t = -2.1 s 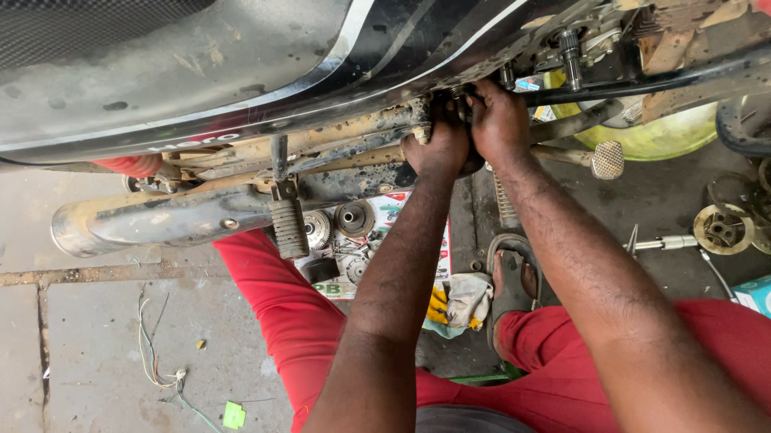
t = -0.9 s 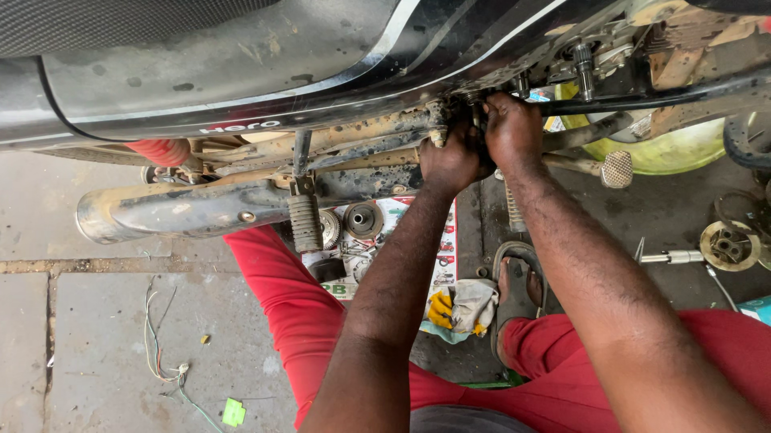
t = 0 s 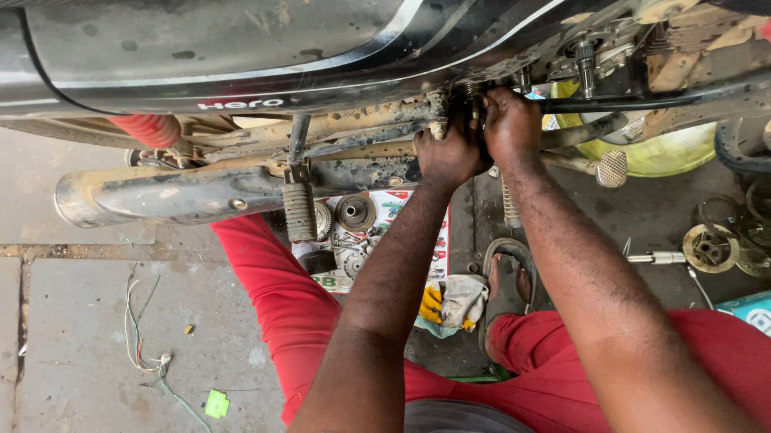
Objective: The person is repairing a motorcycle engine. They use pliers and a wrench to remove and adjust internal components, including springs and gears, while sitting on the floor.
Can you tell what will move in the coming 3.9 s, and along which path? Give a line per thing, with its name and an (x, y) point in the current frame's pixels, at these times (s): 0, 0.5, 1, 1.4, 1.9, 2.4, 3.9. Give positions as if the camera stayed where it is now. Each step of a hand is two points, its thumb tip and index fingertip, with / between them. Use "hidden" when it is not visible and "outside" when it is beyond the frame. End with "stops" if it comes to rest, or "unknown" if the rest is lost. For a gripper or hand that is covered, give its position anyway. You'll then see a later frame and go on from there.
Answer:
left hand: (484, 154)/(465, 109) (479, 142)/(460, 110) (482, 138)/(463, 105) (484, 148)/(462, 109) (484, 139)/(465, 102) stops

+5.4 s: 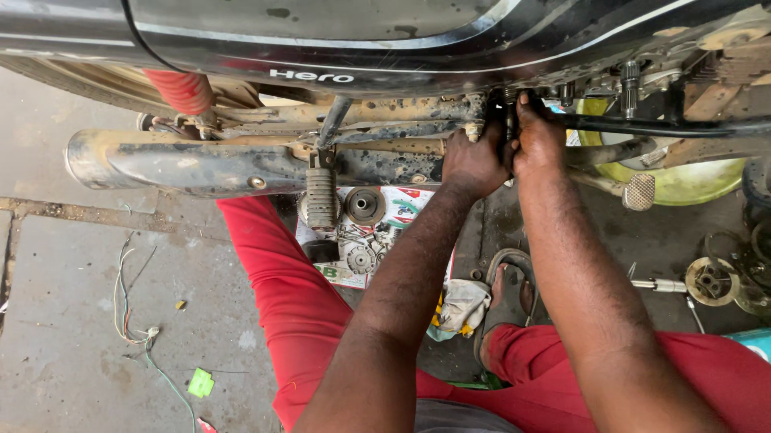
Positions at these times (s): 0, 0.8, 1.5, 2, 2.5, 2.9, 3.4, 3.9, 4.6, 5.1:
left hand: (514, 146)/(498, 124) (512, 144)/(498, 125) (514, 142)/(501, 142) (515, 143)/(499, 146) (515, 142)/(499, 144) (515, 142)/(501, 142) (514, 142)/(503, 134) (514, 142)/(503, 130) (513, 143)/(496, 143) (513, 144)/(498, 143)

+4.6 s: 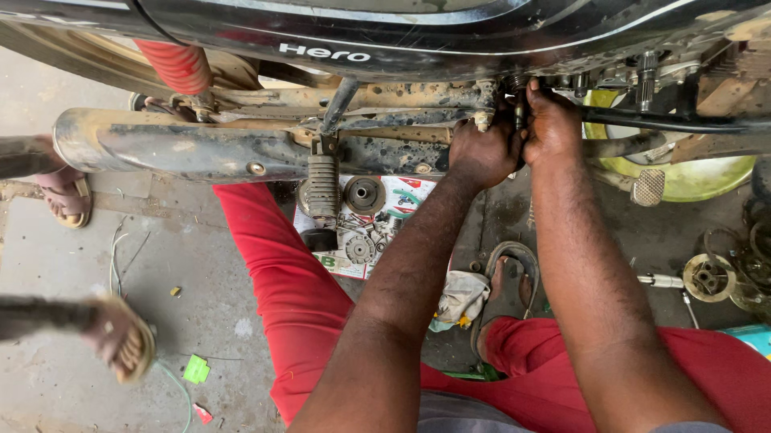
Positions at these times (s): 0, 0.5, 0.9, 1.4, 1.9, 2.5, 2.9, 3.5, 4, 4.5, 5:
left hand: (523, 135)/(505, 135) (523, 137)/(506, 136) (522, 136)/(507, 135) (523, 136)/(506, 139) (519, 135)/(503, 114) (519, 136)/(505, 128) (521, 133)/(505, 130) (521, 132)/(505, 128) (518, 139)/(501, 114) (521, 136)/(499, 102) (523, 138)/(499, 111)
right hand: (534, 86)/(529, 81) (536, 84)/(531, 84) (538, 93)/(529, 85) (538, 88)/(528, 85) (535, 89)/(523, 88) stops

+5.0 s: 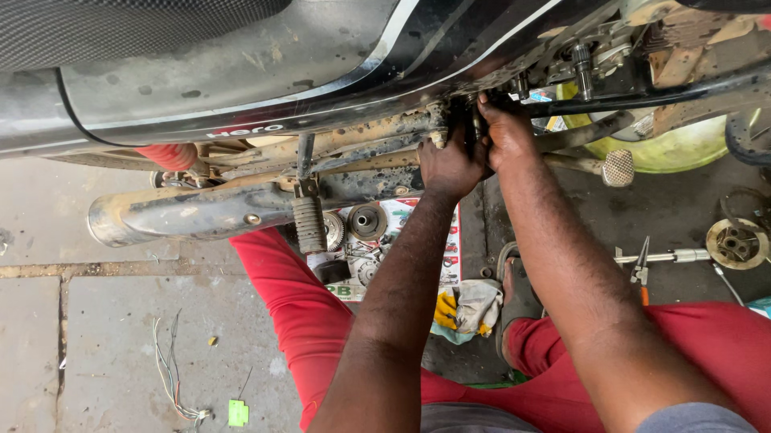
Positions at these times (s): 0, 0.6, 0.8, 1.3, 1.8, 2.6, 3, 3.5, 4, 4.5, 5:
metal kick-starter shaft with spring: (476, 120) (477, 118) (475, 118) (477, 119) (478, 118) (476, 115) (477, 120) (483, 121) (493, 114) (495, 118) (493, 122)
left hand: (486, 144)/(462, 122) (486, 140)/(464, 116) (486, 141)/(461, 112) (487, 142)/(465, 111) (488, 141)/(462, 105) (486, 139)/(459, 101) (487, 144)/(472, 144) (460, 305)/(454, 300) (443, 311)/(440, 309) stops
right hand: (480, 97)/(476, 98) (481, 97)/(475, 96) (479, 98)/(476, 99) (481, 98)/(482, 95) (481, 92)/(484, 87) (482, 92)/(485, 83) (483, 93)/(490, 87) (488, 88)/(474, 104) (499, 84)/(489, 92) (497, 86)/(491, 91) (494, 90)/(488, 94)

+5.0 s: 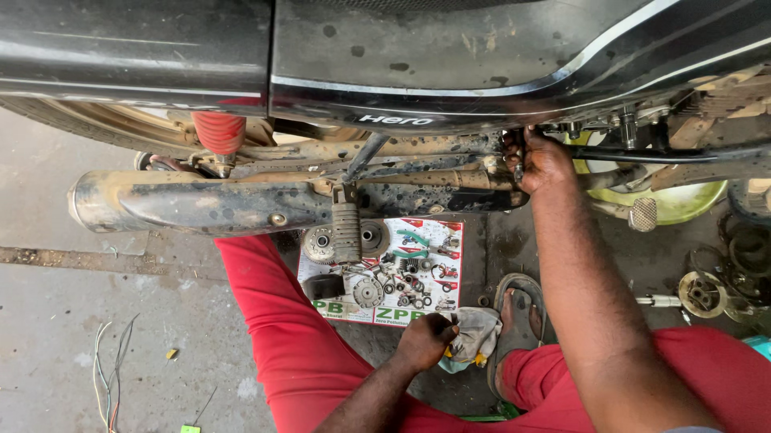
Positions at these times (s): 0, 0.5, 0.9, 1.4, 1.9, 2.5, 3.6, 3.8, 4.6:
metal kick-starter shaft with spring: (520, 156) (518, 158) (519, 160) (513, 154) (504, 151) (489, 155) (488, 153) (490, 154) (494, 144)
left hand: (457, 328)/(449, 331) (457, 326)/(450, 324) (456, 325)/(450, 327) (460, 327)/(454, 322) (591, 135)/(567, 138) (562, 130)/(554, 141) (568, 117)/(559, 132) (580, 118)/(565, 132) (510, 142)/(501, 127)
right hand: (527, 127)/(520, 130) (526, 128)/(517, 132) (526, 131)/(519, 132) (518, 125)/(514, 125) (508, 130)/(497, 132) (506, 135)/(493, 139) (512, 131)/(495, 138) (505, 133)/(486, 141) (497, 131)/(493, 141)

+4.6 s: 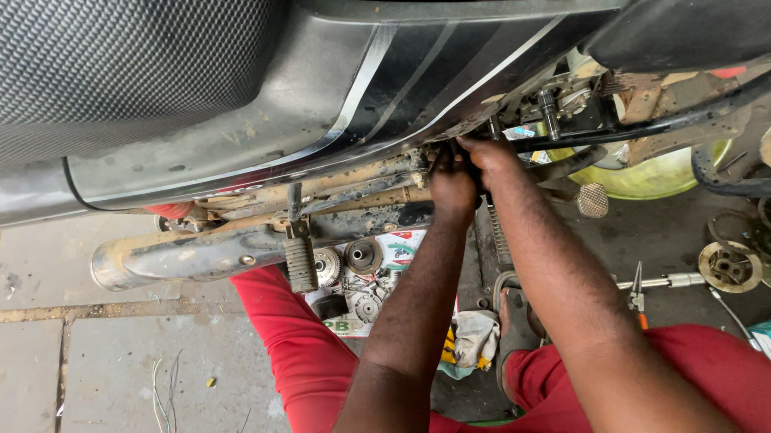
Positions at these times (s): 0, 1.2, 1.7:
left hand: (459, 152)/(451, 137) (451, 134)/(463, 143) (448, 135)/(467, 148)
right hand: (459, 137)/(464, 145) (462, 131)/(475, 135) (456, 131)/(481, 126)

